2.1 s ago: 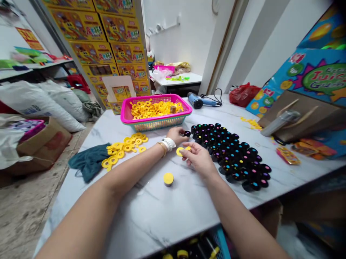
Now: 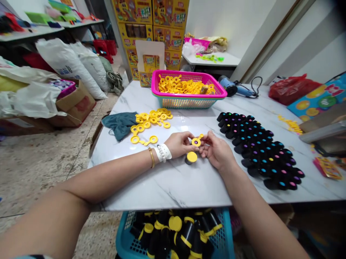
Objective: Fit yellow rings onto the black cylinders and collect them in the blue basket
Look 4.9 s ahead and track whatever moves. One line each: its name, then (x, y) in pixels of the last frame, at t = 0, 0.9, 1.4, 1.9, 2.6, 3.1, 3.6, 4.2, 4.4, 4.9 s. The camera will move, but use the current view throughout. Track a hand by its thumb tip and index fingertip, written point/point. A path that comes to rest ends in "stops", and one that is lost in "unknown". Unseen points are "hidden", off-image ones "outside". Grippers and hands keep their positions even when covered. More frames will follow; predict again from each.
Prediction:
black cylinder with yellow cap: (191, 158) (191, 158) (190, 158) (180, 245) hidden hidden hidden hidden hidden hidden
yellow ring with tab: (196, 142) (198, 144) (198, 145) (188, 227) hidden hidden hidden hidden hidden hidden
black cylinder: (192, 142) (194, 145) (197, 148) hidden hidden hidden hidden hidden hidden hidden
yellow ring with tab: (153, 140) (153, 140) (162, 148) (173, 158) (269, 217) (268, 209) (242, 192) (240, 190) (242, 190) (245, 194)
black cylinder: hidden hidden hidden hidden hidden (241, 167) (227, 189) (232, 192) hidden hidden
left hand: (199, 150)/(196, 142) (202, 150)/(199, 149) (165, 142)/(162, 135) (168, 157)/(175, 155) (249, 169)/(244, 158) (241, 174)/(241, 166) (236, 199)/(234, 188) (245, 193)/(235, 194) (245, 193)/(237, 193) (242, 201)/(242, 191)
right hand: (205, 132)/(203, 139) (195, 142)/(200, 142) (187, 157)/(187, 140) outside/(174, 238) (262, 212)/(250, 204) (262, 208)/(258, 202) (238, 187)/(235, 185) (239, 187)/(239, 190) (241, 187)/(241, 189) (239, 192)/(242, 193)

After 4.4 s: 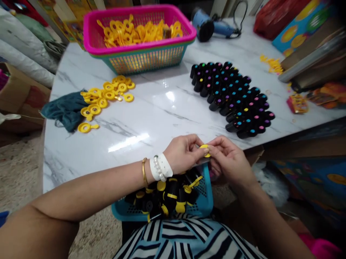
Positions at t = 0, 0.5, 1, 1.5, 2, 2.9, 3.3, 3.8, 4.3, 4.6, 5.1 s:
yellow ring with tab: (205, 150) (209, 152) (210, 153) (203, 151) (187, 192) hidden hidden hidden hidden hidden hidden
black cylinder: hidden hidden hidden (197, 152) (181, 190) hidden hidden hidden hidden hidden hidden
yellow ring with tab: (85, 127) (85, 127) (85, 127) (85, 127) (131, 139) (190, 153) (209, 161) (204, 145) (204, 143) (204, 142) (206, 144)
black cylinder: hidden hidden hidden hidden hidden hidden (217, 129) (199, 142) (199, 144) stops
left hand: (211, 151)/(206, 153) (209, 158)/(211, 149) (206, 158)/(213, 148) (204, 158)/(201, 141) (106, 129)/(102, 125) (231, 135)/(222, 124) (219, 135)/(215, 128) (201, 149)/(201, 142) (210, 144)/(204, 143) (206, 145)/(202, 140) (205, 139)/(202, 141)
right hand: (208, 146)/(210, 148) (206, 151)/(211, 151) (216, 153)/(216, 148) (204, 153)/(201, 147) (186, 195)/(184, 182) (202, 170)/(193, 158) (219, 163)/(216, 158) (210, 136)/(208, 132) (205, 138)/(210, 134) (208, 138)/(211, 133) (205, 143)/(207, 135)

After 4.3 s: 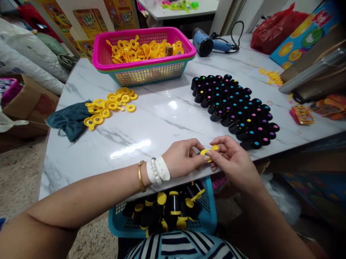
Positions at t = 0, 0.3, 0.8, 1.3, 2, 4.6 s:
yellow ring with tab: (207, 154) (206, 153) (209, 154) (209, 155) (210, 187) hidden
black cylinder: (201, 155) (202, 156) (201, 156) (200, 156) (204, 182) hidden
pile of yellow rings: (110, 106) (110, 106) (110, 106) (110, 106) (110, 106) (134, 112)
left hand: (212, 156)/(207, 155) (208, 156)/(205, 151) (208, 150)/(205, 152) (207, 164)/(211, 156) (198, 185)/(197, 175) (133, 98)/(126, 93)
right hand: (208, 150)/(212, 145) (210, 150)/(214, 143) (207, 155)/(209, 146) (215, 152)/(211, 152) (208, 189)/(203, 179) (204, 186)/(198, 180)

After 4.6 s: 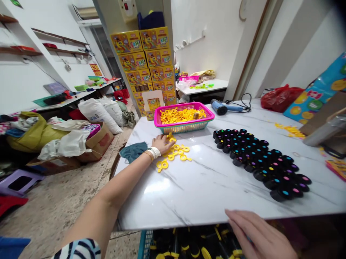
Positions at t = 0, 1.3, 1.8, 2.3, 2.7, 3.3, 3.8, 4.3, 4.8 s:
pile of yellow rings: (172, 151) (179, 157) stops
yellow ring with tab: hidden (254, 203) (233, 191) (235, 192) (233, 192) (232, 193) hidden hidden hidden
black cylinder: hidden (236, 168) (226, 192) (229, 194) (228, 194) (227, 196) hidden hidden hidden
yellow ring with tab: hidden hidden hidden hidden hidden hidden hidden (303, 212) (269, 196)
left hand: (173, 141)/(169, 137) (238, 173)/(235, 167) (239, 203)/(232, 196) (234, 189)/(234, 194) (237, 200)/(233, 194) (230, 203)/(231, 197) (200, 165)/(199, 168) (285, 202)/(277, 190) (255, 198)/(249, 187)
right hand: (237, 227)/(229, 217) (259, 209)/(249, 200) (231, 188)/(238, 191) (232, 187)/(241, 192) (236, 189)/(236, 188) (228, 192)/(229, 187) (238, 212)/(237, 214) (303, 213)/(301, 213) (272, 197)/(269, 201)

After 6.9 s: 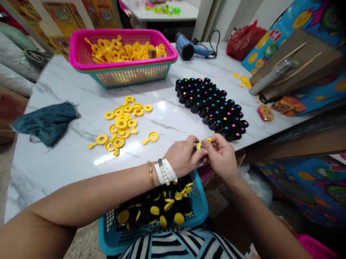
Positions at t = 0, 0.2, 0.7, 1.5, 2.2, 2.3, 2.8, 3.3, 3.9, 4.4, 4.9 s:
yellow ring with tab: (201, 145) (201, 146) (200, 151) (202, 177) (182, 145) (180, 149) (181, 160) hidden hidden hidden hidden
black cylinder: (196, 148) (195, 148) (196, 153) (196, 181) (178, 148) (176, 152) (177, 160) hidden hidden hidden hidden
yellow ring with tab: (153, 137) (153, 137) (153, 137) (153, 137) (153, 137) (153, 137) (153, 138) (190, 142) (235, 148) (222, 151) (196, 149)
black cylinder: hidden hidden hidden hidden hidden hidden hidden hidden (223, 138) (206, 143) (182, 143)
left hand: (206, 149)/(199, 145) (204, 155)/(199, 147) (205, 157)/(200, 154) (187, 189)/(189, 165) (185, 153)/(177, 148) (183, 154)/(175, 148) (162, 150)/(157, 137) (202, 155)/(200, 156) (224, 147)/(219, 135) (210, 148)/(205, 140) (185, 150)/(183, 142)
right hand: (202, 139)/(207, 146) (213, 136)/(209, 147) (199, 147)/(199, 142) (192, 180)/(195, 175) (180, 146)/(183, 144) (178, 145)/(181, 144) (178, 157)/(177, 158) (206, 158)/(198, 151) (233, 146)/(228, 147) (217, 150)/(211, 149) (198, 146)/(193, 143)

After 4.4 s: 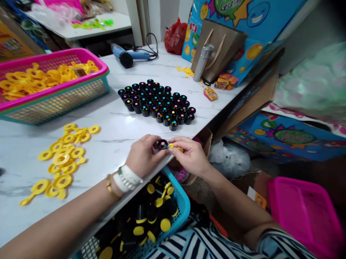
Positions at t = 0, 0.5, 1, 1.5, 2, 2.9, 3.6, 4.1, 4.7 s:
yellow ring with tab: (175, 147) (142, 159) (133, 157) (135, 157) (137, 160) hidden hidden hidden hidden
black cylinder: (161, 145) (139, 155) (135, 159) (136, 160) (139, 163) hidden hidden hidden hidden
yellow ring with tab: hidden hidden hidden hidden hidden (115, 180) (171, 146) (148, 150) (146, 157)
black cylinder: hidden hidden hidden hidden hidden hidden (160, 137) (140, 156) (145, 156)
left hand: (165, 150)/(161, 142) (142, 161)/(140, 153) (143, 163)/(142, 159) (137, 152)/(139, 159) (135, 153)/(137, 155) (106, 187)/(109, 189) (164, 140)/(162, 132) (144, 161)/(141, 155) (146, 162)/(142, 155)
right hand: (170, 149)/(167, 149) (146, 155)/(143, 152) (134, 153)/(139, 151) (135, 151)/(140, 149) (132, 157)/(137, 157) (130, 182)/(112, 174) (168, 147)/(167, 147) (149, 153)/(146, 151) (143, 155)/(141, 149)

